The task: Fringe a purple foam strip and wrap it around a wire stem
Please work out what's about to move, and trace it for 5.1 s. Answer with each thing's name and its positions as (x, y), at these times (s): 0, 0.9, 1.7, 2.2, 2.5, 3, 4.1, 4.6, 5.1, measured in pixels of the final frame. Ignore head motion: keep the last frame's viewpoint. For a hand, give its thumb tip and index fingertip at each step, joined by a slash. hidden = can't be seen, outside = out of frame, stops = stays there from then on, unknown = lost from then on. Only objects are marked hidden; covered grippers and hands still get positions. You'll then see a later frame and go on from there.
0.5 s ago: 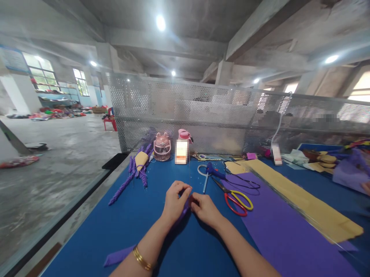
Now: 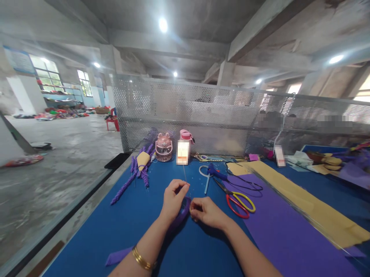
long purple foam strip: (177, 221) (174, 225) (174, 225) (173, 226) (171, 229) (172, 228) (184, 218) (185, 215) (186, 211)
thin metal wire stem: (187, 184) (181, 192) (181, 192) (180, 190) (173, 174) (185, 185) (196, 183) (197, 181) (195, 188)
left hand: (187, 185)/(190, 188) (177, 176)/(179, 177) (176, 177)/(179, 178) (176, 176)/(178, 177) (174, 175)/(178, 177) (185, 181)/(188, 182) (194, 189)/(197, 193) stops
right hand: (194, 214)/(193, 215) (199, 237)/(199, 235) (200, 239)/(200, 237) (198, 235)/(198, 235) (192, 221)/(192, 225) (191, 221)/(191, 225) (196, 214)/(195, 215) (199, 172)/(196, 170) (196, 170)/(195, 171)

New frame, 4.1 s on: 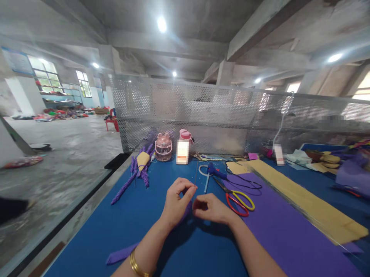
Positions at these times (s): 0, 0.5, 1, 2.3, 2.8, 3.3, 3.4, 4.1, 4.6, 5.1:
long purple foam strip: (183, 217) (185, 214) (186, 210) (185, 214) (181, 218) stops
thin metal wire stem: (195, 182) (196, 180) (194, 187) (207, 206) (199, 217) (198, 218) (198, 218) (196, 216) stops
left hand: (193, 188)/(196, 192) (193, 187)/(196, 191) (194, 188)/(196, 193) (189, 186)/(195, 183) (190, 185)/(193, 188) (190, 186)/(193, 190) stops
right hand: (196, 213)/(195, 214) (198, 171)/(195, 169) (195, 169)/(194, 170) (202, 180)/(202, 183) (190, 193)/(191, 197) stops

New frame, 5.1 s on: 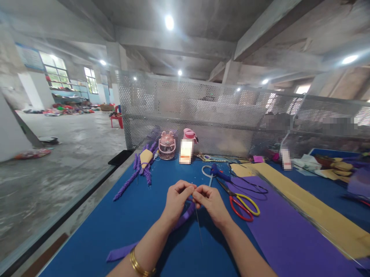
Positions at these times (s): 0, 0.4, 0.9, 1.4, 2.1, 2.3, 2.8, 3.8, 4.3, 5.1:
thin metal wire stem: (198, 216) (198, 216) (201, 223) (201, 224) (202, 225) stops
left hand: (194, 188)/(195, 192) (194, 186)/(195, 189) (192, 187)/(195, 180) (193, 185)/(196, 182) (194, 186)/(197, 185) stops

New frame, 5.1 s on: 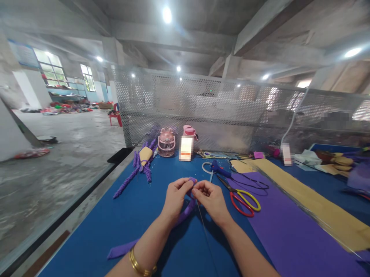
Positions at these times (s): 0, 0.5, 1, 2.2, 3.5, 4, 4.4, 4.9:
thin metal wire stem: (203, 223) (204, 223) (204, 223) (205, 219) (206, 220) (209, 220) (210, 218) (215, 224)
right hand: (192, 190)/(194, 192) (192, 188)/(194, 191) (193, 188)/(193, 189) (194, 189)/(191, 181) (196, 188)/(193, 183) (193, 186)/(195, 185) (197, 183)/(194, 187) (195, 183)/(196, 189)

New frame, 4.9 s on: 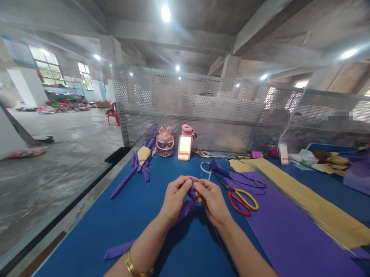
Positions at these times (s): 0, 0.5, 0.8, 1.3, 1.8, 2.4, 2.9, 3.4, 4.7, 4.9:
long purple foam strip: (182, 215) (181, 215) (181, 215) (181, 215) (180, 216) (179, 218) (178, 218) (179, 217) (180, 216) (175, 220)
thin metal wire stem: (213, 224) (214, 228) (216, 226) (216, 226) (213, 222) hidden hidden hidden (215, 218) (217, 215)
left hand: (193, 180)/(198, 179) (192, 181)/(195, 180) (191, 181)/(196, 179) (191, 179)/(194, 179) (190, 179)/(193, 180) (190, 180)/(191, 185) (189, 180)/(191, 184) (191, 180)/(194, 186) (194, 177)/(200, 180) (195, 180)/(198, 186)
right hand: (193, 182)/(195, 188) (194, 184)/(192, 189) (194, 183)/(194, 187) (193, 182)/(193, 186) (193, 184)/(193, 185) (192, 187)/(193, 187) (194, 187)/(194, 190) (192, 177)/(192, 190) (193, 171)/(192, 180) (197, 164)/(196, 173)

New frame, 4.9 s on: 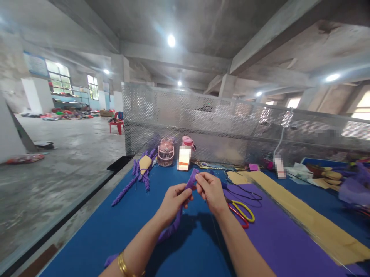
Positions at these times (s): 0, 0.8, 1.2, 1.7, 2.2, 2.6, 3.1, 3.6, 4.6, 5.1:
long purple foam strip: (175, 226) (179, 208) (178, 210) (178, 211) (194, 176) (204, 178) (193, 180) (148, 202) (185, 221) (184, 224)
thin metal wire stem: (214, 222) (212, 218) (209, 218) (208, 219) (206, 219) (207, 220) (219, 216) (226, 223) (208, 221) (207, 221)
left hand: (194, 189)/(197, 195) (195, 178)/(194, 178) (192, 179)/(192, 179) (192, 178)/(192, 179) (184, 172)/(183, 173) (192, 175)/(191, 180) (169, 164)/(166, 165) (170, 207)/(183, 197) (193, 179)/(193, 178) (192, 179)/(192, 180)
right hand: (196, 174)/(195, 182) (193, 179)/(193, 188) (190, 181)/(190, 189) (190, 180)/(190, 189) (192, 180)/(189, 187) (192, 180)/(189, 187) (203, 175)/(199, 181) (210, 175)/(206, 179) (194, 180)/(192, 187) (191, 180)/(190, 189)

